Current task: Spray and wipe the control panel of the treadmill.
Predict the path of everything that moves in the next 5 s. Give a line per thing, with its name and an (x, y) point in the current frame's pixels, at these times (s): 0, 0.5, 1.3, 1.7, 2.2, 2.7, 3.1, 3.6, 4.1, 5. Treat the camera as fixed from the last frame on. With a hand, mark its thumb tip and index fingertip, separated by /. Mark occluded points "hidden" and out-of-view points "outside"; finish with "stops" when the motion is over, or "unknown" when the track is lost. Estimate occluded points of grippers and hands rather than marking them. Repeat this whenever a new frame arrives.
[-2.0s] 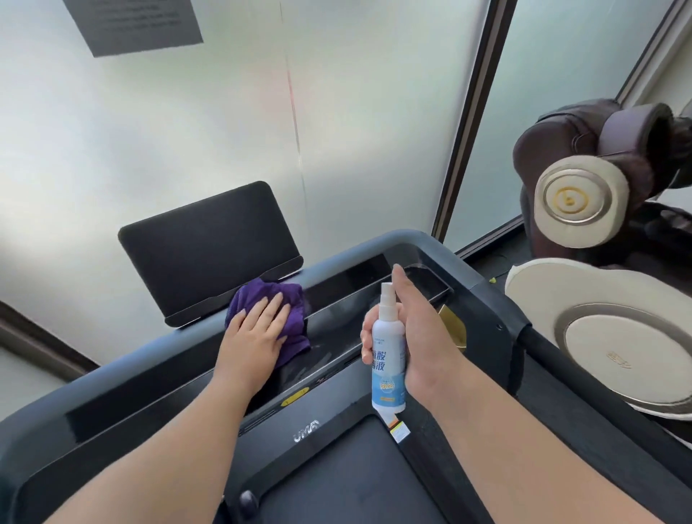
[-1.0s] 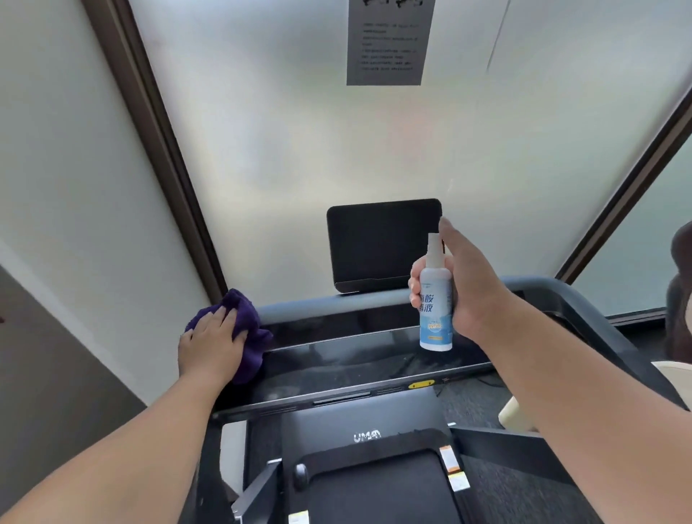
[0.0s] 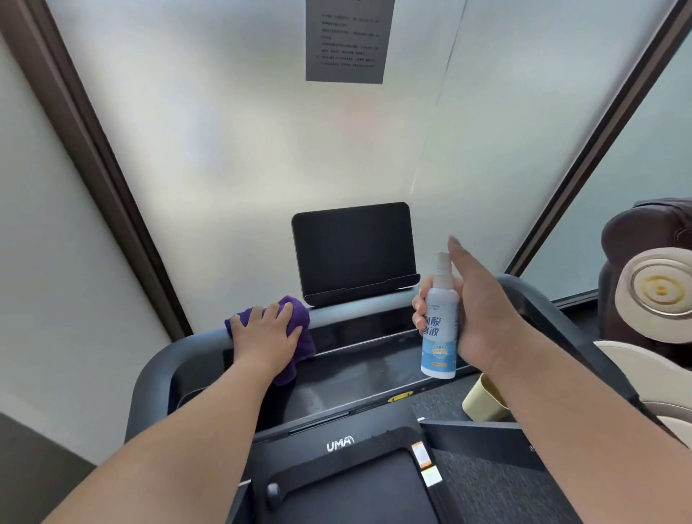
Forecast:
purple cleaning cloth: (276, 335) (192, 364) outside outside (160, 425) (187, 392) (206, 389) (276, 360) (362, 329) (476, 304)
white and blue spray bottle: (440, 322) (407, 337) (436, 402) (429, 393) (387, 351) (388, 326) (436, 327) (498, 341) (581, 379) (677, 443)
left hand: (297, 324)/(288, 308) (194, 346)/(197, 337) outside/(163, 523) outside/(134, 505) (195, 399)/(176, 369) (220, 398)/(203, 380) (242, 394)/(223, 379) (309, 373)/(296, 343) (390, 347)/(384, 319) (505, 320)/(504, 297)
right hand: (443, 239)/(428, 299) (399, 250)/(391, 315) (412, 297)/(414, 378) (406, 291)/(408, 369) (379, 261)/(371, 327) (394, 243)/(377, 299) (453, 247)/(431, 299) (527, 271)/(498, 312) (620, 312)/(585, 351) outside/(677, 419)

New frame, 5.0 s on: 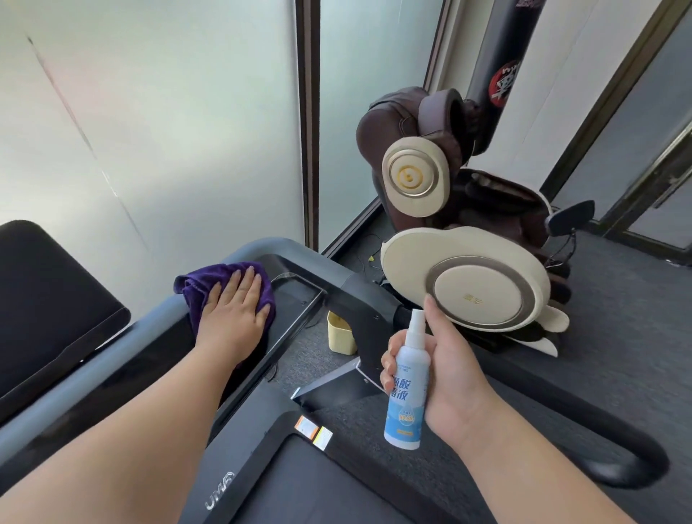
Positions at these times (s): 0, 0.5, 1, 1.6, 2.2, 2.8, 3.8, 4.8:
purple cleaning cloth: (226, 299) (155, 411) outside outside (109, 469) (253, 314) (102, 484) outside
white and blue spray bottle: (409, 386) (322, 388) outside outside (341, 385) (434, 348) (261, 413) (226, 474)
left hand: (265, 301)/(257, 272) (196, 413)/(188, 368) outside outside (160, 436)/(137, 401) (289, 302)/(271, 280) (150, 478)/(129, 440) outside
right hand: (419, 295)/(402, 357) (327, 276)/(311, 358) (46, 390)/outside (91, 362)/(79, 507) (333, 275)/(325, 355) (431, 267)/(420, 322) (245, 288)/(239, 380) (179, 315)/(188, 442)

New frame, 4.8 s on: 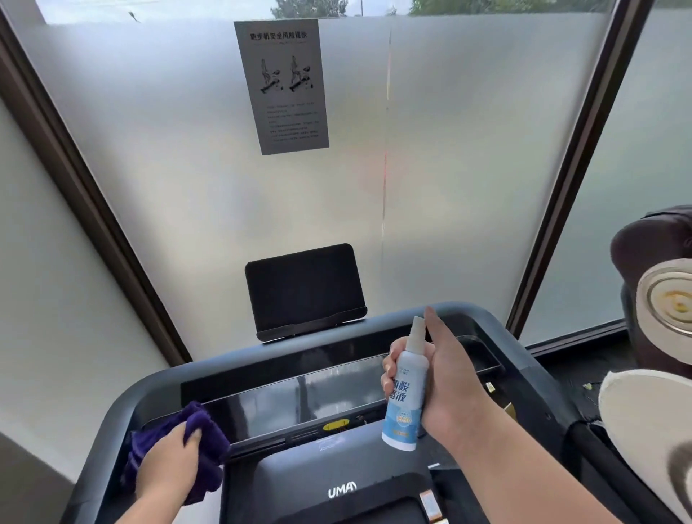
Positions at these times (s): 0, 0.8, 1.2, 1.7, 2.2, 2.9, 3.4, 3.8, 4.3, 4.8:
purple cleaning cloth: (180, 452) (274, 299) (287, 267) (281, 280) (284, 302) (263, 285) (272, 297) (280, 264) (282, 301) (289, 272)
white and blue spray bottle: (407, 389) (445, 348) (441, 327) (418, 337) (422, 342) (424, 348) (400, 350) (391, 349) (390, 349) (402, 348)
left hand: (194, 433)/(194, 436) (261, 279)/(269, 281) (286, 263)/(280, 259) (292, 282)/(285, 281) (301, 313)/(292, 299) (266, 306)/(278, 289) (276, 309)/(285, 294) (276, 286)/(279, 266) (284, 309)/(288, 291) (302, 288)/(301, 265)
right hand: (417, 308)/(400, 362) (466, 280)/(441, 323) (467, 269)/(440, 304) (437, 276)/(415, 314) (435, 277)/(416, 321) (435, 282)/(416, 325) (408, 284)/(391, 329) (396, 285)/(382, 328) (396, 285)/(383, 327) (406, 284)/(393, 325)

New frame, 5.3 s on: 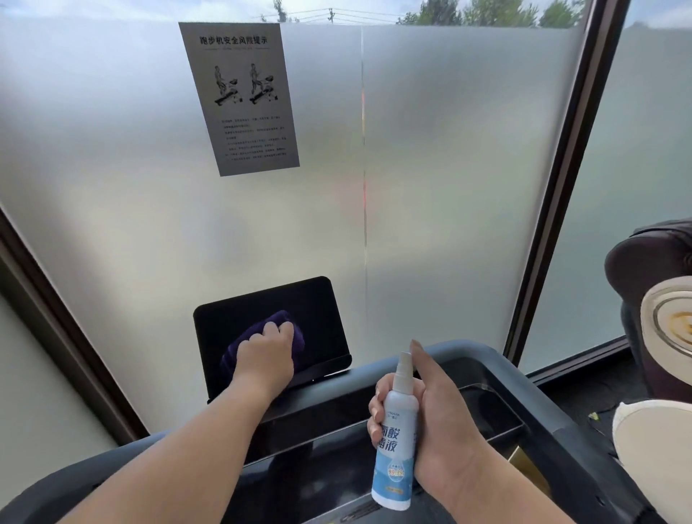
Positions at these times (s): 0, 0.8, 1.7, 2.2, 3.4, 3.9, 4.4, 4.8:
purple cleaning cloth: (263, 344) (284, 337) (309, 302) (323, 351) (321, 321) (299, 324) (310, 321) (270, 322)
white and blue spray bottle: (397, 438) (402, 443) (437, 434) (419, 433) (423, 435) (417, 410) (423, 386) (424, 386)
left hand: (272, 374)/(275, 352) (298, 345)/(299, 321) (321, 314)/(322, 290) (321, 341)/(326, 341) (324, 327)/(322, 306) (312, 336)/(319, 308) (309, 316)/(313, 304) (284, 355)/(288, 322)
right hand: (399, 343)/(383, 404) (401, 348)/(387, 410) (439, 341)/(421, 399) (426, 337)/(405, 397) (430, 339)/(411, 403) (422, 330)/(404, 391) (427, 312)/(407, 368) (428, 321)/(410, 376)

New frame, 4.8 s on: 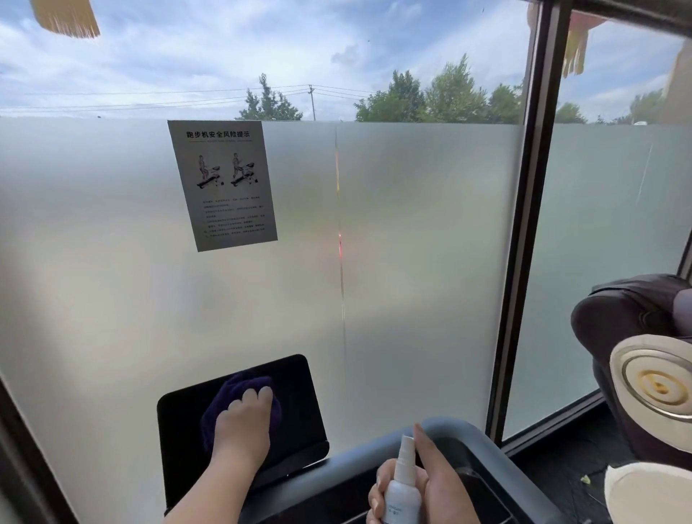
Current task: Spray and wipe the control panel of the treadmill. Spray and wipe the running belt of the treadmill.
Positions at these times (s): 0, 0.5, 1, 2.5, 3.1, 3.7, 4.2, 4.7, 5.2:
purple cleaning cloth: (241, 408) (236, 484) outside outside outside outside outside outside outside
white and blue spray bottle: (402, 500) outside outside outside outside outside outside outside outside
left hand: (255, 447)/(261, 407) (256, 501)/(266, 465) outside outside outside outside outside outside outside
right hand: (403, 419)/(387, 488) (401, 455)/outside (409, 478)/outside outside outside outside outside outside outside

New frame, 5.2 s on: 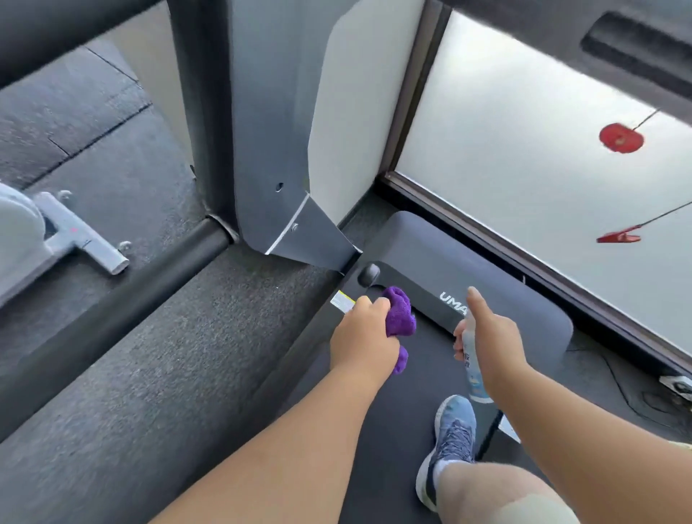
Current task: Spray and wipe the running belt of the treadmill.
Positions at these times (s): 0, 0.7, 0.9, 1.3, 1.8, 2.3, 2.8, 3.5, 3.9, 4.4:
purple cleaning cloth: (397, 326) (391, 288) (388, 284) (410, 277) stops
white and blue spray bottle: (474, 359) (440, 291) (446, 292) (457, 295) (469, 289) (506, 311) (515, 322) (492, 296) stops
left hand: (382, 340)/(384, 330) (389, 285)/(387, 285) (387, 281)/(387, 279) (409, 271)/(408, 270) stops
right hand: (469, 291)/(459, 333) (437, 258)/(433, 281) (444, 261)/(440, 284) (459, 265)/(453, 289) (471, 260)/(462, 281) (512, 280)/(500, 302) (512, 288)/(507, 315) (498, 264)/(484, 288) (494, 265)/(486, 288) (489, 265)/(482, 289)

